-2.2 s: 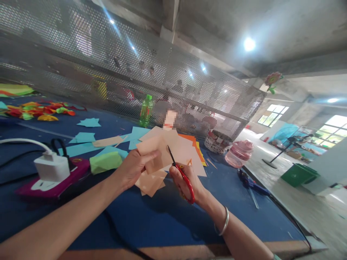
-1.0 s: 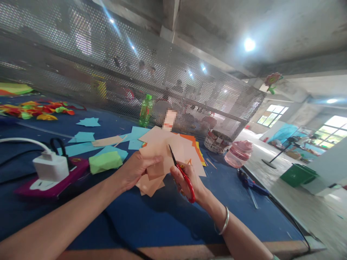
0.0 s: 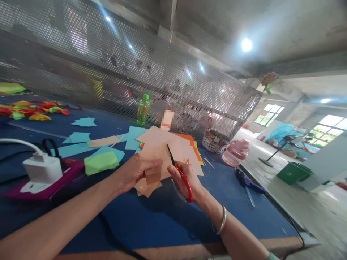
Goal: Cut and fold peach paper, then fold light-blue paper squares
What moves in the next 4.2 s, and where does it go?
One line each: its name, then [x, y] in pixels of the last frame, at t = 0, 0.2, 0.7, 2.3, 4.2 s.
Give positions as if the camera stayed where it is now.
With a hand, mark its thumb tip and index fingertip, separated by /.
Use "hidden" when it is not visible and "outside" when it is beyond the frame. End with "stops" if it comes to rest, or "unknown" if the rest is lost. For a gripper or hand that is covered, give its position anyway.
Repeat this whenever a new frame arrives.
red and yellow scissors: [178, 170] [178, 170] [178, 170] [187, 161] [192, 164]
peach paper square: [155, 159] [155, 159] [156, 163] [170, 153] [173, 152]
left hand: [166, 160]/[167, 156] [166, 161]/[167, 157] [168, 163]/[169, 158] [163, 157]/[162, 158] [175, 155]/[173, 152]
right hand: [166, 167]/[175, 177] [165, 169]/[175, 177] [167, 166]/[175, 177] [177, 160]/[183, 167] [181, 156]/[189, 167]

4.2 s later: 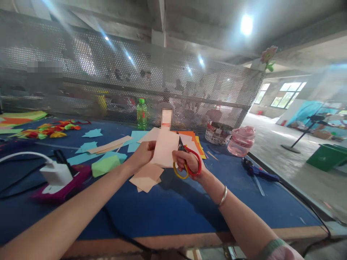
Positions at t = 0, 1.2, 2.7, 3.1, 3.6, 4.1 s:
red and yellow scissors: [185, 157] [178, 170] [170, 165] stops
peach paper square: [165, 149] [165, 153] [146, 141] [146, 142] [147, 142] [149, 143]
left hand: [168, 151]/[168, 148] [167, 155]/[167, 149] [148, 143]/[151, 139] [148, 142]/[150, 140] [148, 143]/[150, 141] [156, 144]/[156, 139]
right hand: [173, 151]/[183, 161] [162, 158]/[171, 168] [168, 152]/[160, 167] [165, 156]/[157, 172] [165, 156]/[159, 171] [166, 155]/[159, 168]

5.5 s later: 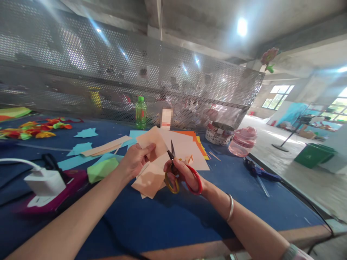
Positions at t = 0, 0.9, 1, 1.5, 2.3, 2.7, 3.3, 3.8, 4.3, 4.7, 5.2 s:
peach paper square: [152, 144] [155, 144] [155, 144] [158, 147] [161, 150] [162, 151] [164, 153] [164, 154] [165, 157] stops
left hand: [160, 144]/[157, 142] [163, 145]/[159, 143] [163, 145]/[158, 144] [169, 151]/[160, 155] [170, 154]/[164, 156] [170, 153]/[163, 157] [173, 156]/[170, 155] [171, 155]/[169, 157] [171, 159]/[172, 155] stops
right hand: [174, 158]/[166, 172] [177, 156]/[171, 175] [176, 157]/[170, 174] [178, 157]/[169, 174] [177, 158]/[171, 160] [178, 156]/[173, 159] [178, 155]/[174, 159] [180, 154]/[173, 156] [179, 158]/[170, 153] [179, 157]/[172, 154] [178, 160]/[172, 155]

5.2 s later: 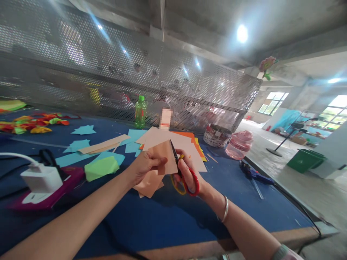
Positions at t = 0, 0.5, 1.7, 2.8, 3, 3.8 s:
red and yellow scissors: [180, 168] [182, 166] [187, 163] [180, 168] [182, 167] [198, 156]
peach paper square: [164, 157] [166, 162] [173, 161] hidden hidden [170, 186]
peach paper square: [149, 184] [149, 184] [149, 184] [154, 176] [164, 176] [179, 148]
peach paper square: [152, 187] [152, 187] [152, 187] [153, 178] [153, 169] [165, 164]
left hand: [170, 159]/[171, 156] [173, 163]/[171, 163] [152, 175]/[150, 165] [157, 157]/[152, 161] [159, 162]/[157, 160] [169, 166]/[168, 158]
right hand: [178, 161]/[171, 155] [180, 155]/[171, 157] [177, 162]/[184, 166] [167, 166]/[172, 171] [173, 166]/[175, 170] [191, 147]/[194, 155]

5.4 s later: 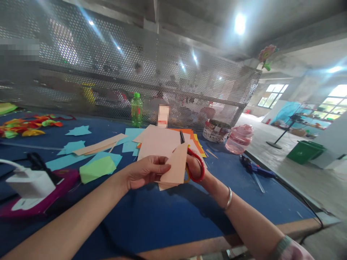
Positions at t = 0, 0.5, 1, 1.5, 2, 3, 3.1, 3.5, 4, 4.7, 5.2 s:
red and yellow scissors: [190, 157] [179, 163] [175, 167] stops
peach paper square: [175, 165] [151, 138] [148, 137] [153, 137] [153, 140] [151, 141] [151, 141] [153, 143] [155, 143] [157, 147] [154, 147]
left hand: [173, 165]/[171, 165] [148, 144]/[148, 140] [146, 143]/[146, 138] [152, 143]/[153, 137] [160, 146]/[159, 138] [162, 147]/[158, 140] [161, 146]/[156, 141] [164, 151]/[158, 144] [164, 149]/[160, 142] [165, 154]/[163, 146] [162, 146]/[160, 140]
right hand: [176, 152]/[178, 158] [178, 148]/[168, 162] [173, 155]/[163, 170] [172, 155]/[163, 169] [173, 158]/[163, 169] [173, 159]/[165, 170] [174, 159]/[165, 170] [171, 160]/[165, 171] [173, 158]/[166, 168] [173, 157]/[167, 168] [172, 158]/[165, 171]

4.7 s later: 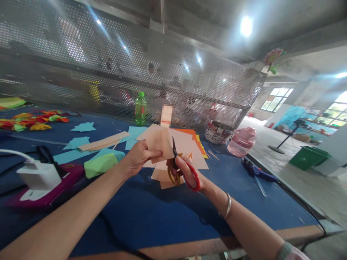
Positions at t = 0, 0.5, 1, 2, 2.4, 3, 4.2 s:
peach paper square: [160, 145] [157, 145] [158, 146] [158, 146] [159, 148] [161, 151] [163, 154]
left hand: [168, 153]/[166, 145] [165, 144]/[163, 139] [166, 145]/[163, 140] [166, 145]/[163, 138] [167, 146]/[164, 140] [170, 150]/[168, 142] [172, 154]/[171, 146]
right hand: [176, 156]/[169, 167] [175, 157]/[167, 170] [178, 157]/[169, 166] [179, 155]/[169, 169] [175, 159]/[170, 158] [178, 156]/[172, 158] [177, 157]/[172, 155]

